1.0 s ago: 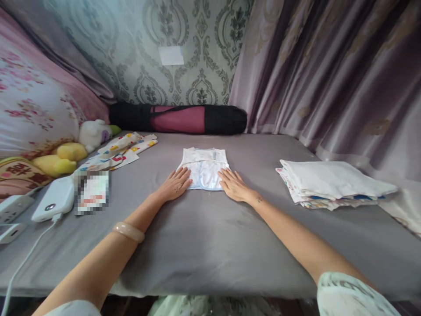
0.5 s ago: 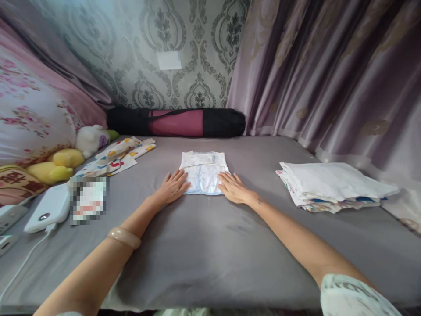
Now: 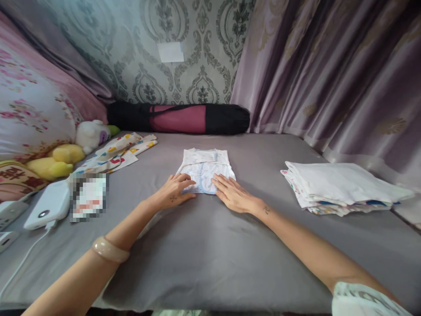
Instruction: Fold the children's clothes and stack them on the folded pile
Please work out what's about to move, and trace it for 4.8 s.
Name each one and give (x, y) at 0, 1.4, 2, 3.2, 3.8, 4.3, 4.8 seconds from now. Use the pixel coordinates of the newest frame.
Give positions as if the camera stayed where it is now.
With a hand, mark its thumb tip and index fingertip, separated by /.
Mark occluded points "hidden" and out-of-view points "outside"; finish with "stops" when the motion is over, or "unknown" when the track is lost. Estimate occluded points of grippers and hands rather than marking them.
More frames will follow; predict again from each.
white baby garment with blue trim: (206, 171) (205, 170) (205, 157) stops
left hand: (194, 195)/(196, 184) (173, 185)/(183, 182) (180, 155)/(184, 153) (188, 148)/(187, 145) (202, 157)/(202, 151) (201, 155)/(199, 149) (200, 156)/(198, 151)
right hand: (217, 193)/(210, 181) (237, 185)/(224, 181) (229, 155)/(225, 150) (226, 147)/(227, 144) (205, 156)/(204, 150) stops

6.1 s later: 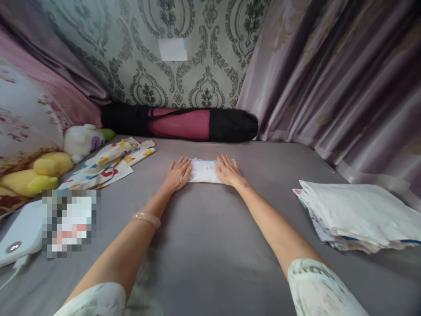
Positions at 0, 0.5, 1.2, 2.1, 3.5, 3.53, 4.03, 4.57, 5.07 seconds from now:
left hand: (190, 168)/(191, 161) (190, 169)/(191, 163) (189, 169)/(190, 162) (183, 165)/(186, 159) (186, 164)/(189, 159) (187, 165)/(190, 159) (195, 174)/(195, 165) (196, 174)/(194, 164) (191, 162)/(193, 166)
right hand: (217, 166)/(219, 158) (215, 168)/(216, 162) (203, 170)/(204, 162) (190, 167)/(192, 159) (197, 161)/(198, 153) (198, 163)/(199, 155) (203, 171)/(203, 163) (216, 170)/(219, 161) (227, 165)/(219, 162)

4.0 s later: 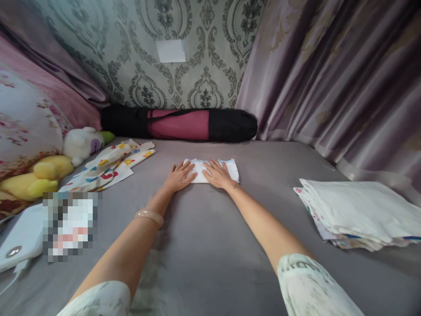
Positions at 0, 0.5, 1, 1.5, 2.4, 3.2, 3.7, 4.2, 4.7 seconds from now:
white baby garment with blue trim: (208, 171) (207, 171) (209, 171) (209, 172) (209, 169) (214, 194) (211, 201) stops
left hand: (196, 174)/(195, 165) (196, 174)/(194, 164) (191, 163)/(193, 166) (190, 164)/(193, 162) (189, 159)/(190, 155) (179, 198)/(191, 196) (180, 212)/(184, 196) (179, 208)/(181, 196) (178, 208)/(182, 197)
right hand: (204, 171)/(204, 163) (217, 170)/(220, 161) (227, 164)/(220, 162) (227, 165)/(226, 161) (231, 160)/(229, 158) (248, 200)/(234, 200) (247, 219)/(236, 203) (242, 218)/(240, 204) (248, 221)/(241, 204)

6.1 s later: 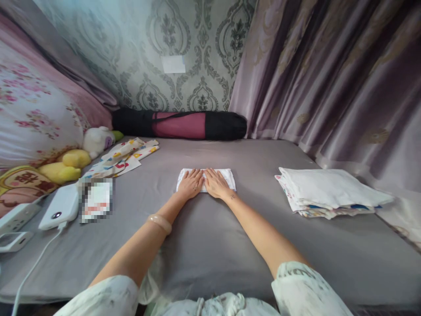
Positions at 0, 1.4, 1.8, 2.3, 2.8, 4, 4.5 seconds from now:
left hand: (203, 178)/(203, 171) (192, 179)/(190, 171) (192, 178)/(191, 170) (186, 179)/(183, 170) (177, 175)/(178, 169) (189, 175)/(189, 167) (202, 178)/(203, 171)
right hand: (206, 178)/(204, 170) (219, 177)/(222, 169) (216, 175)/(218, 167) (200, 178)/(201, 170) (184, 175)/(187, 167) (204, 174)/(203, 166) (206, 179)/(204, 171)

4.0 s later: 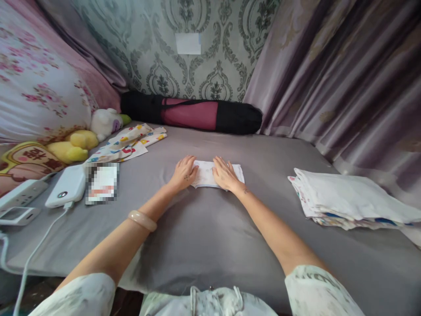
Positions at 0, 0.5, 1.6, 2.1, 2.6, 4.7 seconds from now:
white baby garment with blue trim: (214, 174) (215, 173) (217, 175) (219, 176) (217, 177) outside
left hand: (197, 167)/(197, 159) (210, 172)/(212, 165) (202, 173)/(202, 165) (199, 171)/(199, 163) (192, 169)/(185, 172) (337, 177)/(324, 178)
right hand: (213, 169)/(212, 159) (214, 173)/(213, 164) (228, 173)/(230, 164) (233, 171)/(232, 162) (242, 173)/(242, 178) (411, 191)/(414, 189)

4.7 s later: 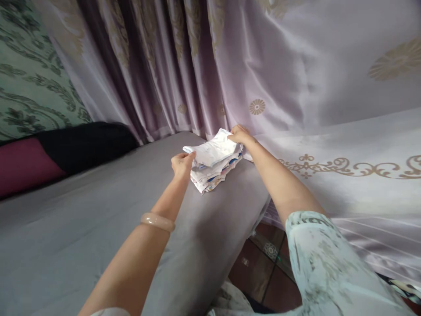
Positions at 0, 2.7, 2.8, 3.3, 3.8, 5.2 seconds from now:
white baby garment with blue trim: (212, 150) (196, 164) stops
right hand: (229, 138)/(230, 135) (170, 200)/(168, 195) (162, 215)/(159, 209) (156, 228)/(158, 219) (158, 226)/(158, 219) (92, 199)/(88, 206)

